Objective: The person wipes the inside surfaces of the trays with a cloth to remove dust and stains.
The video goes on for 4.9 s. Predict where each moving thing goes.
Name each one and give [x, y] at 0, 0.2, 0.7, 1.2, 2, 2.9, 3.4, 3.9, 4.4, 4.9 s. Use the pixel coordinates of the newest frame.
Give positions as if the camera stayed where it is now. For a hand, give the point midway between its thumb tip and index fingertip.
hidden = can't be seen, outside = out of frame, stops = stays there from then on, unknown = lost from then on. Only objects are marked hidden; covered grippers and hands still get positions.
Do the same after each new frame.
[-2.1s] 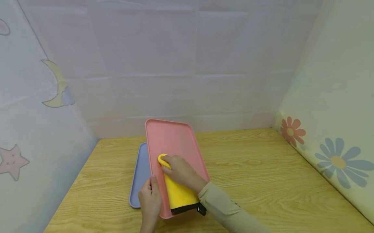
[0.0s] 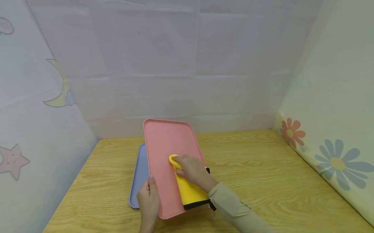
yellow cloth with black trim: [191, 184] [193, 183] [203, 180] [206, 180] [200, 181] [187, 191] [181, 199] [180, 201] [184, 198] [194, 189]
right hand: [178, 165] [182, 164] [195, 161] [198, 160] [190, 161] [173, 169] [161, 175] [158, 183] [163, 179] [179, 169]

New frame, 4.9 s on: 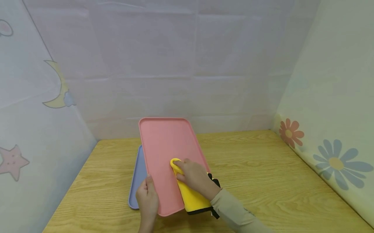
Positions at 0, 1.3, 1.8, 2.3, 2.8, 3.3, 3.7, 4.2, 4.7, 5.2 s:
pink rectangular tray: [174, 161] [173, 160] [170, 160] [169, 158] [170, 158] [170, 158] [171, 158] [171, 158] stops
yellow cloth with black trim: [193, 189] [208, 184] [202, 187] [194, 195] [188, 204] [184, 210] [184, 212] [183, 213] [185, 214] [188, 213]
left hand: [155, 182] [155, 180] [152, 180] [150, 179] [150, 178] [149, 179] [149, 179] [148, 180] stops
right hand: [179, 169] [200, 164] [191, 168] [180, 173] [169, 181] [162, 191] [160, 199] [159, 206] [159, 209] [165, 203]

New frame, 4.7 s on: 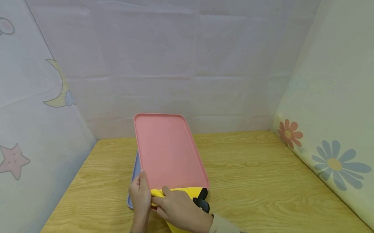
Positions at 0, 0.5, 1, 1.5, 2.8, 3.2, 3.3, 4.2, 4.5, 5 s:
pink rectangular tray: [168, 157] [167, 157] [167, 158] [166, 158] [165, 159] [173, 162] [176, 163] [191, 166] [195, 166] [203, 165]
yellow cloth with black trim: [184, 214] [187, 212] [196, 211] [206, 208] [216, 202] [222, 196] [223, 195] [226, 196] stops
left hand: [147, 179] [146, 179] [146, 179] [145, 178] [145, 176] [152, 177] [155, 177] [174, 175] [178, 175] [186, 173]
right hand: [158, 208] [164, 202] [176, 196] [190, 190] [202, 179] [209, 170] [211, 170] [213, 171] stops

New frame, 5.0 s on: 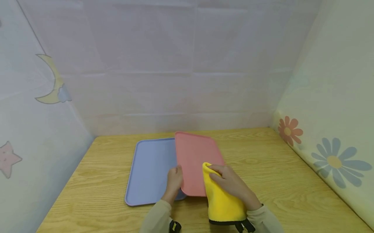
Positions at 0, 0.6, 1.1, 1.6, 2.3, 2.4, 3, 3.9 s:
pink rectangular tray: [201, 163] [210, 163] [212, 162] [213, 163] [214, 165] stops
left hand: [184, 171] [192, 172] [196, 172] [197, 172] [198, 168] [198, 169] [185, 174] [149, 178]

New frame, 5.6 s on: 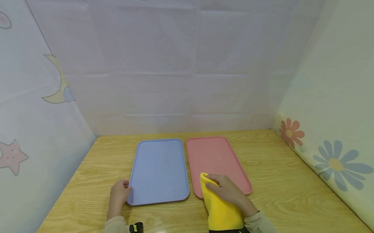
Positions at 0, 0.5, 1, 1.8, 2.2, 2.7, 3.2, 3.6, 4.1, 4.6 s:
blue rectangular tray: [159, 170] [159, 170] [160, 171] [160, 173] [160, 173] [162, 171] [168, 171] [174, 173] [183, 171] [195, 173]
yellow cloth with black trim: [223, 206] [223, 207] [223, 207] [222, 207] [223, 207] [223, 206] [223, 205] [224, 199] [216, 183] [204, 166]
right hand: [208, 180] [208, 181] [208, 182] [208, 182] [207, 181] [208, 181] [208, 181] [211, 174] [203, 161] [193, 145]

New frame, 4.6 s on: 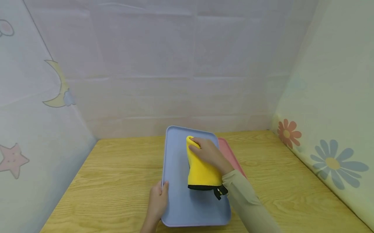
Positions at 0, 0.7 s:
yellow cloth with black trim: [203, 166] [194, 153]
left hand: [172, 184] [180, 185]
right hand: [192, 146] [186, 133]

